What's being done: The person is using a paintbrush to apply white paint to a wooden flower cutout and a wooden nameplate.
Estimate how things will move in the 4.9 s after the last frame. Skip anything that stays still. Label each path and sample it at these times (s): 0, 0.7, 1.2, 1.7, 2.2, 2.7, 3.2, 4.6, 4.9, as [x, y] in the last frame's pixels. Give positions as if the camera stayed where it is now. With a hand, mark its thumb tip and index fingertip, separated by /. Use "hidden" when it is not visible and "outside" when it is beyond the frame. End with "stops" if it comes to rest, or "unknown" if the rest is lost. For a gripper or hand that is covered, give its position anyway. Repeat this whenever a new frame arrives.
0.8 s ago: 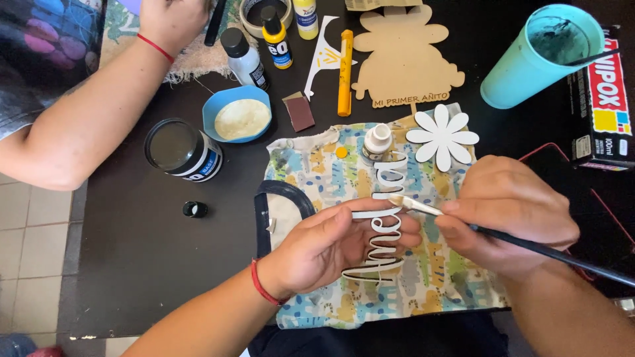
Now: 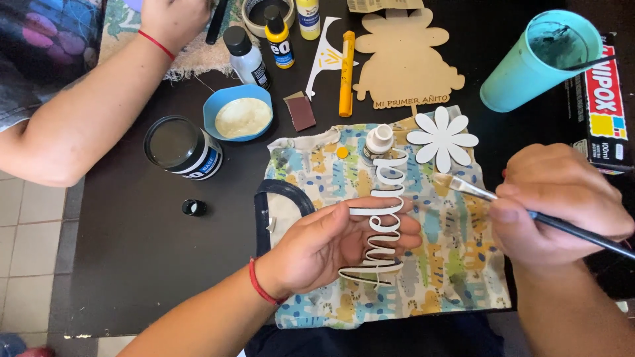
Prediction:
white wooden Amelia nameplate: [381, 221] [373, 213] [375, 205] [375, 204] [377, 204] [376, 205] [377, 205] [379, 219] [381, 220]
black-handled flat paintbrush: [551, 220] [523, 230] [493, 232] [499, 228] [509, 228] [509, 226] [513, 228] outside outside
left hand: [345, 206]/[400, 203] [330, 181]/[402, 208] [338, 186]/[393, 199] [339, 189]/[395, 196] [341, 191]/[389, 191] [341, 192]/[392, 191] [342, 192]/[395, 193] [378, 227]/[404, 212] [379, 226]/[404, 214]
right hand: [496, 198]/[503, 191] [472, 217]/[481, 202] [416, 209]/[427, 199] [419, 201]/[431, 193] [424, 194]/[434, 193] [429, 195]/[438, 197] [440, 196]/[454, 206] outside outside

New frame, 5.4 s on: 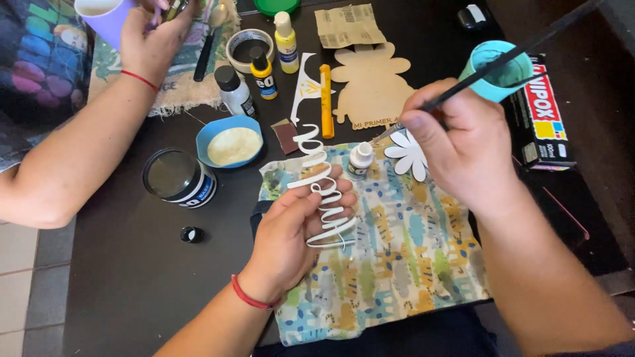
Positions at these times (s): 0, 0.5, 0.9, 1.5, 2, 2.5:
black-handled flat paintbrush: [481, 72] [468, 102] [463, 116] [456, 119] [451, 101] [450, 106]
right hand: [407, 109]/[408, 114] [390, 125]/[401, 121] [379, 127]/[399, 138] [371, 126]/[387, 141] [395, 105]/[405, 123] [434, 102]/[424, 111]

